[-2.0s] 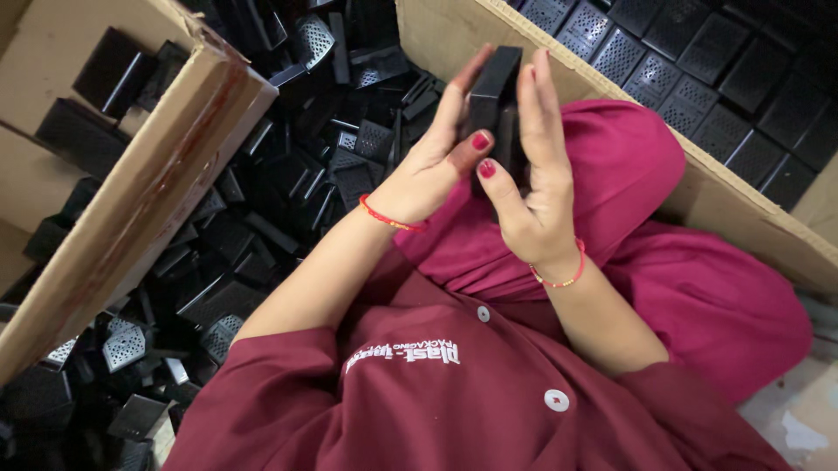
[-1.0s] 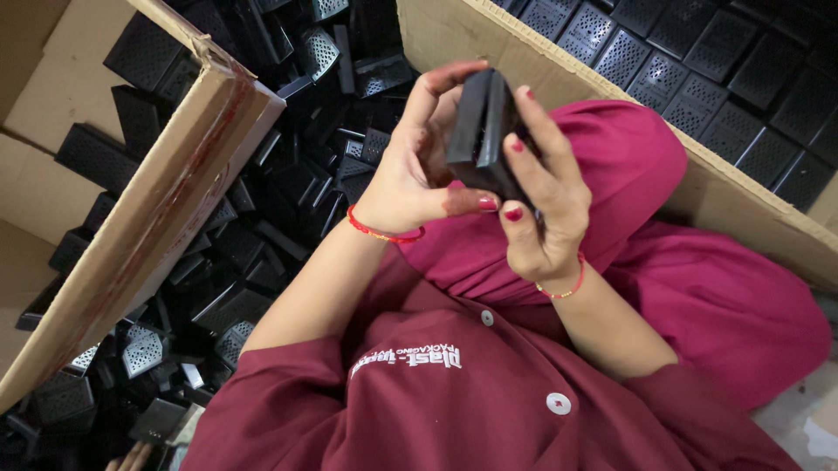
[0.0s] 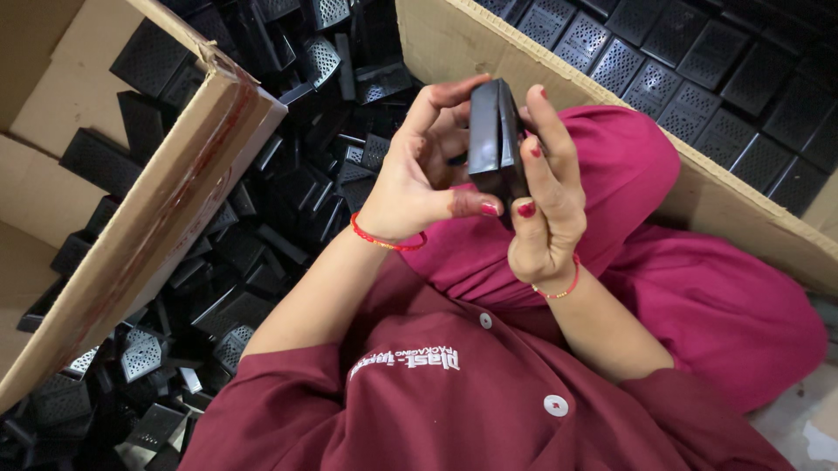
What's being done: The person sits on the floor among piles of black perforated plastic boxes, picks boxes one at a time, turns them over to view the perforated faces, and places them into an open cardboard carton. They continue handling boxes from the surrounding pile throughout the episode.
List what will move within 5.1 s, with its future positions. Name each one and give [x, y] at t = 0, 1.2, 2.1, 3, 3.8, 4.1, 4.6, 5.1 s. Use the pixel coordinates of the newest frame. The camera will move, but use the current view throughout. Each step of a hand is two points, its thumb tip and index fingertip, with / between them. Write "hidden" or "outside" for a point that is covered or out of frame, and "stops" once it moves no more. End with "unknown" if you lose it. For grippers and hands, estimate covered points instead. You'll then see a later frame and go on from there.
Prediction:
black perforated plastic box: [495, 141] [448, 150] [201, 96] hidden hidden hidden hidden hidden
black perforated plastic box: hidden hidden hidden hidden [360, 144] [423, 104] [460, 145] [468, 161]
black perforated plastic lid: hidden hidden hidden hidden hidden [398, 92] [407, 101] [435, 144]
left hand: [494, 211]/[480, 86] [415, 162]/[405, 117] [221, 108]/[197, 94] [432, 107]/[432, 87] [358, 151]/[346, 127] [440, 175]/[394, 116] [439, 165]/[378, 108] [447, 153]/[433, 100]
right hand: [525, 200]/[526, 143] [473, 191]/[486, 139] [520, 179]/[533, 130] [549, 170]/[580, 116] [479, 184]/[517, 109] [468, 150]/[543, 68] [465, 164]/[483, 80] [476, 168]/[475, 92]

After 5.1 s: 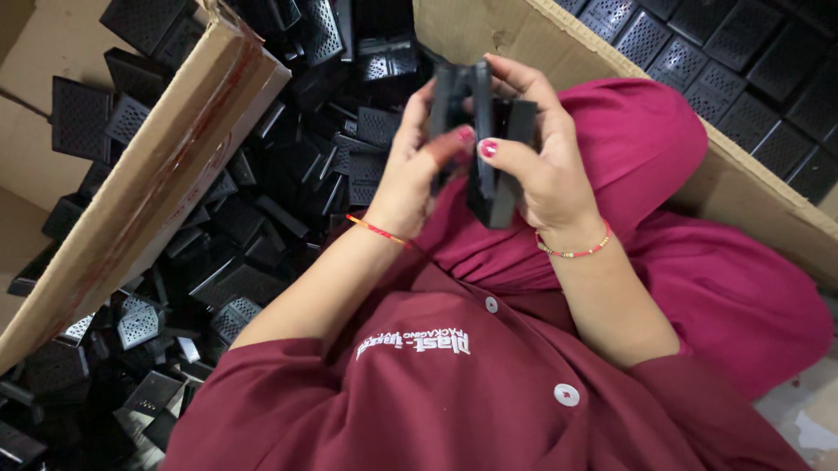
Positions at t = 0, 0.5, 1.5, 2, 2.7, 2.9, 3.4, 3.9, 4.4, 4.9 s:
black perforated plastic box: [479, 137] [476, 141] [465, 143] [512, 167] [449, 150] [529, 115] [485, 108] [495, 111] [485, 122] [467, 135]
black perforated plastic lid: [445, 118] [424, 107] [402, 104] [388, 90] [399, 76] [414, 89] [461, 105] hidden hidden hidden
left hand: [458, 127]/[445, 70] [452, 131]/[428, 66] [407, 139]/[421, 59] [395, 89]/[402, 56] [398, 105]/[366, 30] [429, 113]/[380, 20] [500, 156]/[449, 38] [515, 158]/[464, 39] [499, 122]/[464, 37] [409, 30]/[425, 79]
right hand: [488, 145]/[491, 63] [501, 131]/[477, 94] [477, 148]/[495, 93] [539, 105]/[521, 69] [444, 204]/[479, 90] [484, 164]/[558, 60] [511, 149]/[518, 82] [523, 146]/[525, 81] [476, 174]/[503, 81] [466, 186]/[480, 117]

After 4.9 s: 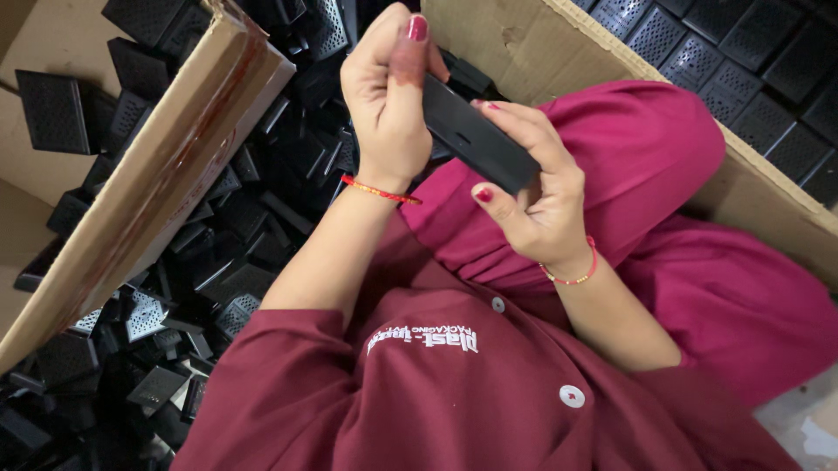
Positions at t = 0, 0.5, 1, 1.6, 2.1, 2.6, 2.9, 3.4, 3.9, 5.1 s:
black perforated plastic box: [474, 135] [502, 118] [493, 125] [516, 127] hidden hidden hidden hidden hidden hidden
black perforated plastic box: [377, 145] [377, 145] [377, 145] [377, 145] [377, 145] [430, 131] [460, 123] [507, 111] [592, 69] [504, 96]
black perforated plastic box half: [392, 57] [392, 57] [392, 57] [392, 57] [392, 57] [392, 57] [392, 57] [392, 57] [384, 78] [481, 71]
left hand: [417, 28]/[432, 77] [471, 91]/[471, 75] [470, 113]/[471, 74] [496, 148]/[457, 67] [116, 57]/[76, 10] [404, 121]/[392, 107] [386, 167]/[382, 120] [479, 108]/[500, 46] [388, 107]/[390, 89] [480, 98]/[482, 11]
right hand: [472, 186]/[487, 116] [526, 156]/[535, 102] [536, 153]/[531, 110] [559, 152]/[560, 99] [495, 154]/[538, 89] [494, 169]/[534, 106] [503, 168]/[544, 102] [507, 147]/[537, 99] [640, 134]/[609, 56] [525, 136]/[535, 70]

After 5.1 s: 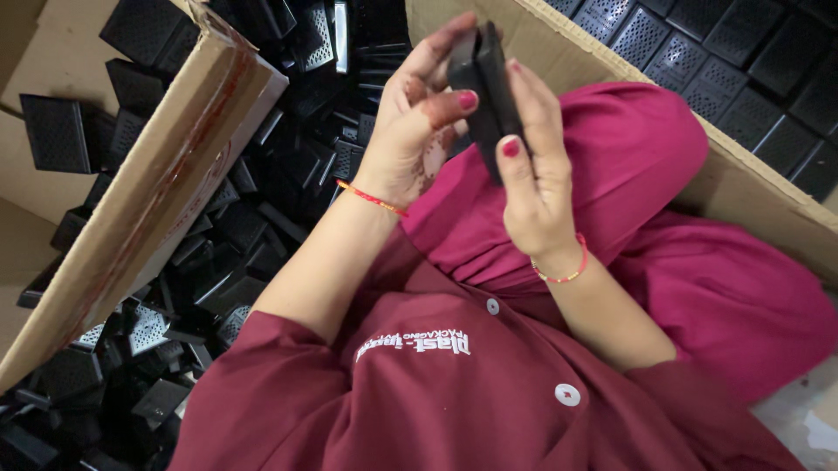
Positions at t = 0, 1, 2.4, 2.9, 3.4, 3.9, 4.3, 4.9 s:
black perforated plastic box: [490, 102] [481, 106] [476, 128] [472, 119] [479, 132] [473, 128] [464, 135] [216, 47]
black perforated plastic box half: [467, 79] [466, 94] [464, 112] [463, 113] [467, 123] [464, 123] [463, 137] [220, 43]
left hand: [468, 104]/[467, 19] [489, 135]/[473, 24] [488, 162]/[472, 57] [491, 157]/[471, 62] [491, 176]/[473, 67] [478, 167]/[456, 69] [435, 138]/[431, 66] [270, 47]/[173, 11]
right hand: [512, 140]/[520, 75] [505, 161]/[517, 87] [506, 170]/[511, 107] [492, 160]/[494, 94] [507, 179]/[507, 110] [487, 198]/[495, 106] [473, 180]/[501, 136] [487, 161]/[520, 92]

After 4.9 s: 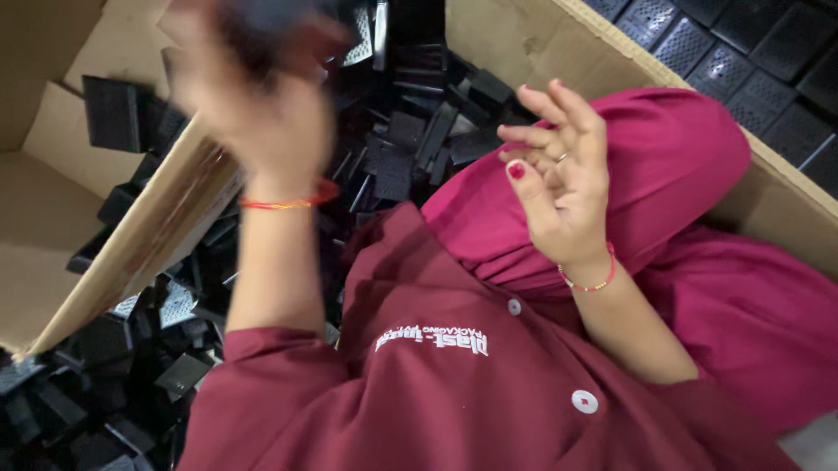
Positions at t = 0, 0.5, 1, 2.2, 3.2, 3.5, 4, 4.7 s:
black perforated plastic box: hidden hidden hidden [572, 123] [571, 128] [575, 122] [534, 125] [525, 124]
black perforated plastic lid: hidden hidden hidden [454, 109] [433, 42] [533, 124] [523, 111] [517, 116]
left hand: [315, 38]/outside [205, 21]/[175, 6] [400, 122]/[397, 82] [549, 189]/[565, 129] [404, 61]/[400, 20] [505, 107]/[526, 74] [530, 177]/[528, 47] [514, 194]/[525, 65]
right hand: [515, 162]/[554, 94] [497, 170]/[516, 119] [497, 176]/[509, 132] [560, 145]/[641, 73] [615, 140]/[611, 65] [582, 137]/[608, 72] [546, 177]/[580, 106] [538, 187]/[555, 120]

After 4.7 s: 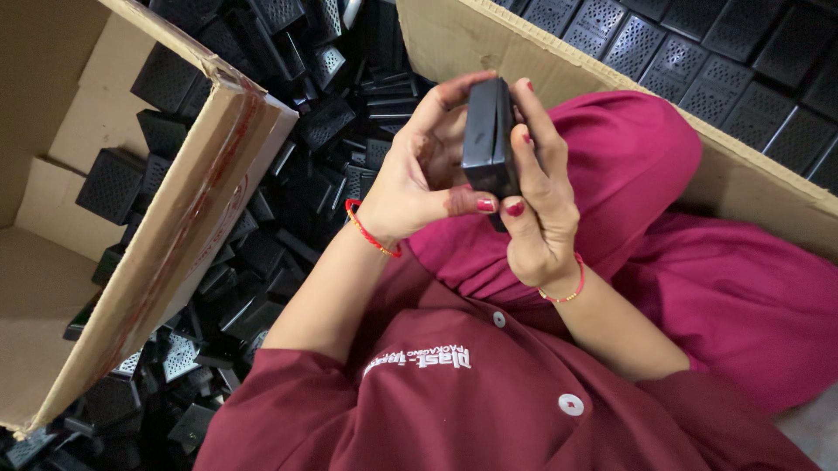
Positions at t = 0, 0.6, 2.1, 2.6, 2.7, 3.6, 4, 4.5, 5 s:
black perforated plastic box: [490, 141] [490, 147] [474, 147] [466, 159] [474, 154] hidden hidden hidden hidden
black perforated plastic lid: [479, 136] [477, 139] [464, 140] [465, 159] [473, 154] hidden hidden hidden hidden
black perforated plastic box half: [325, 120] [325, 120] [325, 120] [325, 120] [325, 120] [325, 120] [331, 123] [545, 163] [563, 112]
left hand: [491, 209]/[483, 84] [488, 217]/[483, 91] [470, 177]/[461, 76] [466, 187]/[414, 115] [473, 177]/[423, 114] [249, 122]/[236, 114] [360, 140]/[359, 137] [458, 206]/[458, 193] [398, 100]/[384, 61]
right hand: [512, 199]/[516, 135] [516, 206]/[522, 141] [462, 236]/[502, 135] [488, 194]/[501, 155] [497, 183]/[510, 143] [474, 191]/[501, 128] [486, 193]/[515, 127] [475, 215]/[586, 101] [550, 186]/[585, 105]

